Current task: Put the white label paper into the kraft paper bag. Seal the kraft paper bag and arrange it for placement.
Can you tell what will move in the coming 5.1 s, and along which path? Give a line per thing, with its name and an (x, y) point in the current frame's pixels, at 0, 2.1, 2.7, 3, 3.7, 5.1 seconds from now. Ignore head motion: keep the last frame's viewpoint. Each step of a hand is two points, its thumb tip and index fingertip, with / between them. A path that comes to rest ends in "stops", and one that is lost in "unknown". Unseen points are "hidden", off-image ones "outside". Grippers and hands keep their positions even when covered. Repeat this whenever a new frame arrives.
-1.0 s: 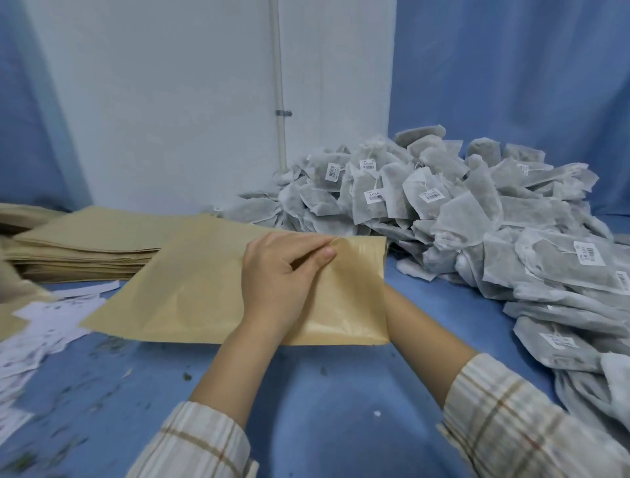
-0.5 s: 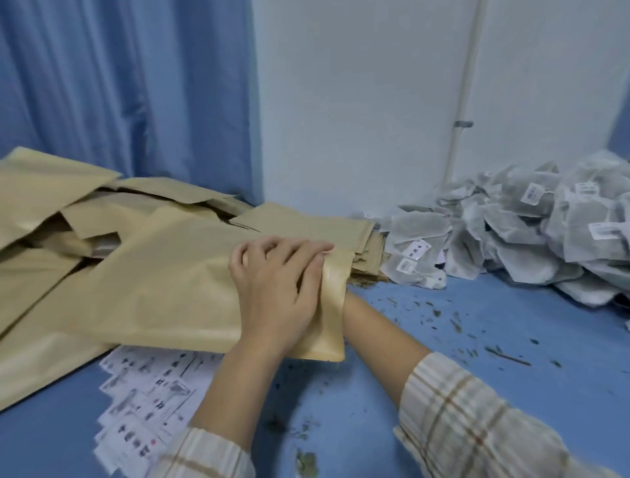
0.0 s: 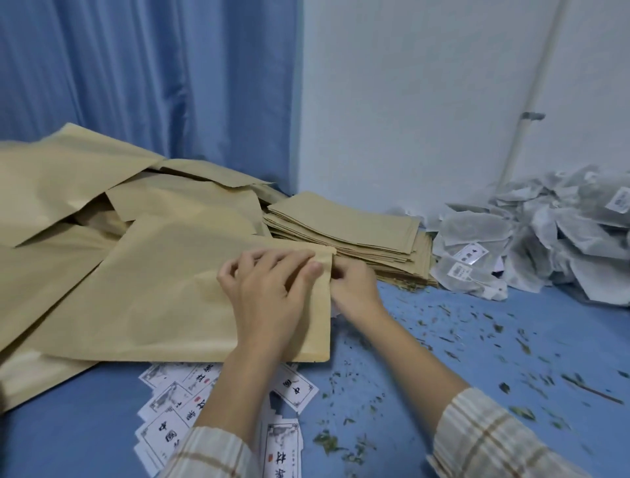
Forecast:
kraft paper bag with window: (187, 296) (468, 277) outside outside outside outside
left hand: (317, 259)/(314, 255) (516, 305)/(597, 226) (543, 92)/(571, 58) outside/(600, 103) outside (577, 99)/(541, 156)
right hand: (319, 272)/(314, 277) (524, 247)/(499, 243) outside outside outside outside

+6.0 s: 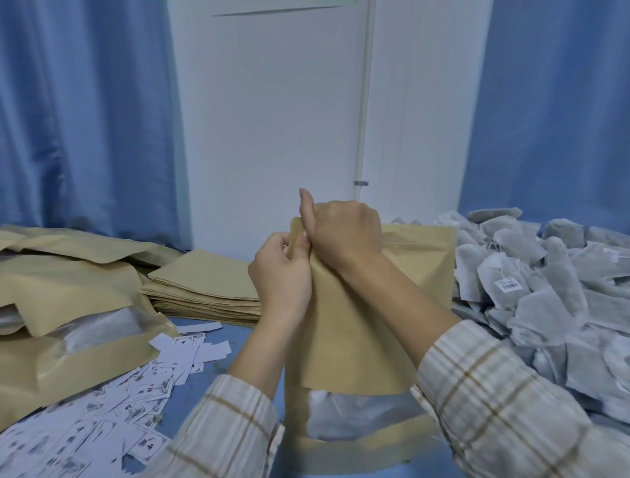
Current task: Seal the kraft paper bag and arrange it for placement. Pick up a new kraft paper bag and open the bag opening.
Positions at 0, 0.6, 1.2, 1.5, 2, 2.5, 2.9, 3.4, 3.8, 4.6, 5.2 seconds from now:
kraft paper bag with window: (364, 345) (358, 335) (308, 317) (291, 299) outside (24, 449) stops
kraft paper bag with window: (202, 274) (202, 274) (202, 274) (202, 274) (202, 274) (202, 274) (204, 277) (232, 291) (307, 323) (314, 396) (325, 424)
left hand: (300, 229)/(302, 253) (334, 275)/(317, 274) (259, 275)/(256, 279) (209, 291)/(243, 311) (150, 298)/(182, 298) (199, 312)/(213, 320) (223, 310)/(229, 323) (253, 325)/(257, 298) (240, 353)/(283, 309) (374, 379)/(373, 357) (391, 380)/(384, 379)
right hand: (303, 196)/(327, 233) (405, 196)/(424, 241) (356, 297)/(346, 300) (343, 304)/(334, 296) (85, 235)/(128, 252) (232, 307)/(248, 285) (261, 323)/(255, 322) (271, 357)/(271, 353) (429, 311)/(371, 316) (392, 368)/(383, 375) (382, 364)/(368, 377)

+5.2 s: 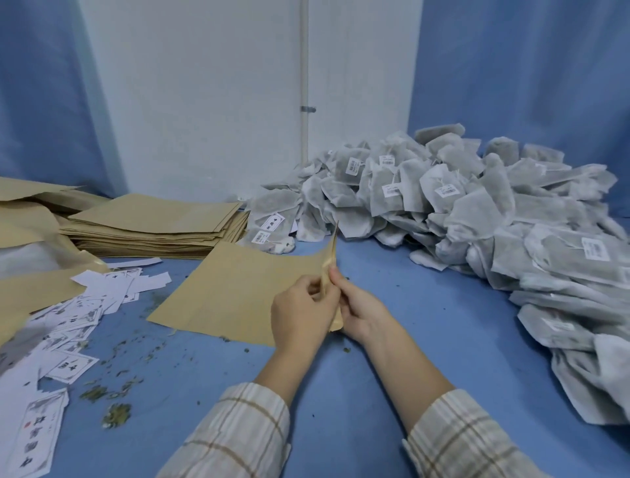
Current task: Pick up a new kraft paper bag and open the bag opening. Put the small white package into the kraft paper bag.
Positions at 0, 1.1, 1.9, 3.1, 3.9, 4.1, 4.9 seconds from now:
kraft paper bag with window: (246, 296) (221, 332) (211, 331) (174, 316) (240, 308) (238, 313) (377, 256)
left hand: (331, 275)/(326, 279) (294, 281)/(302, 303) (294, 258)/(295, 271) (309, 252)/(302, 269) (329, 263)/(339, 243) (332, 266)/(337, 255) (386, 229)/(381, 222)
right hand: (325, 266)/(312, 281) (325, 285)/(326, 302) (338, 278)/(347, 281) unknown

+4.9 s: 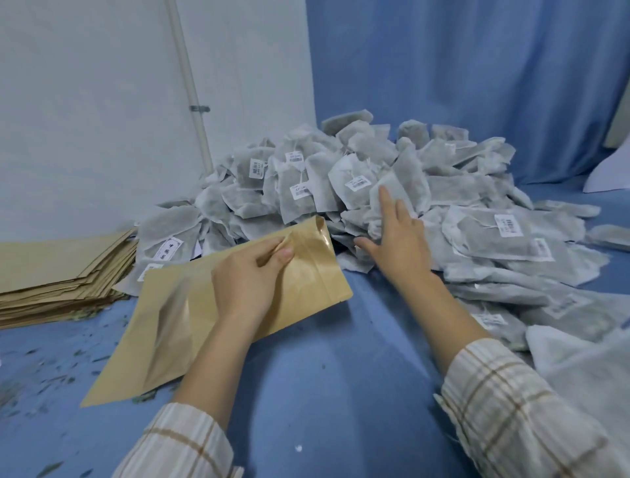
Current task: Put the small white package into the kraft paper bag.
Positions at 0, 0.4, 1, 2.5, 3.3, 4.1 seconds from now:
kraft paper bag with window: (217, 310) (211, 305) (206, 305) (190, 324) (183, 315) (105, 359)
small white sachet: (392, 197) (383, 181) hidden hidden hidden hidden
left hand: (286, 242)/(281, 232) (278, 236)/(275, 226) (274, 232)/(270, 222) (262, 236)/(257, 228) (265, 245)/(265, 238) (203, 259)/(192, 253)
right hand: (359, 235)/(383, 189) (416, 167)/(423, 169) (336, 220)/(333, 221) (341, 237)/(345, 213) (293, 279)/(293, 288) (310, 241)/(302, 237)

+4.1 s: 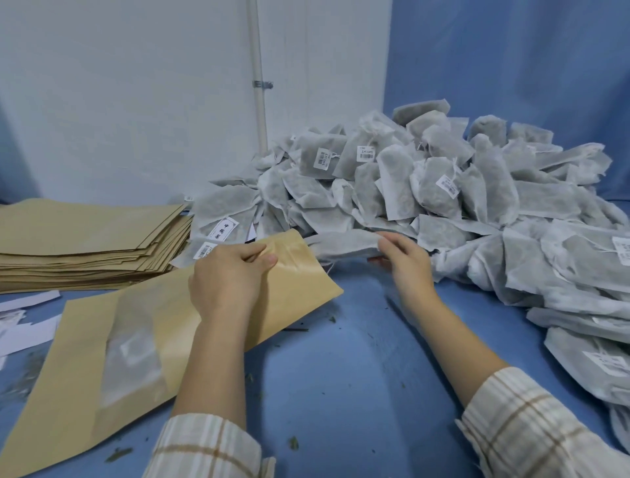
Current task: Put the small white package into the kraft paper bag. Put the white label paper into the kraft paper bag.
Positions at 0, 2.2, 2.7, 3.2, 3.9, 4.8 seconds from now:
kraft paper bag with window: (167, 340) (224, 297) outside outside outside outside
left hand: (270, 246)/(257, 238) (344, 242)/(338, 232) (71, 281)/(70, 252) outside outside outside

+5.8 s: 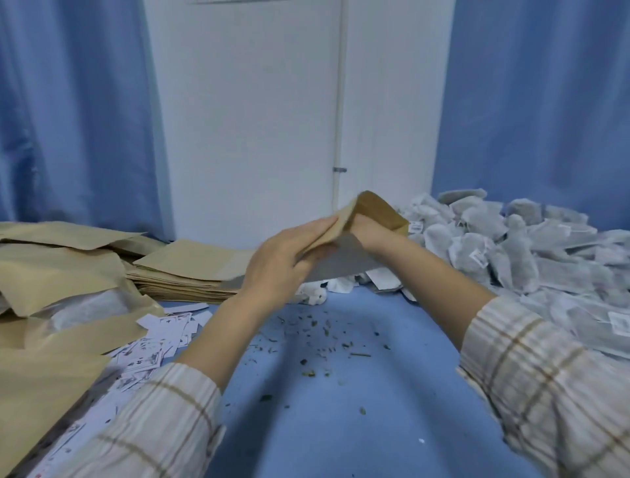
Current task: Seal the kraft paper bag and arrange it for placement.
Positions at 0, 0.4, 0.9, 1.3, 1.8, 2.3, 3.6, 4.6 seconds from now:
kraft paper bag with window: (320, 251) (326, 253) (322, 266) (330, 288) (336, 286) (345, 284) (330, 289) (314, 287)
left hand: (331, 246)/(343, 214) (307, 205)/(311, 212) (289, 191)/(289, 196) (288, 195)/(282, 201) (290, 191)/(294, 203) (285, 189)/(285, 210) (262, 199)/(254, 196) (323, 190)/(321, 199)
right hand: (328, 226)/(323, 227) (372, 173)/(372, 207) (358, 200)/(367, 188) (353, 189)/(351, 182) (300, 203)/(318, 198) (291, 205)/(309, 202) (318, 210)/(341, 200) (354, 207)/(381, 208)

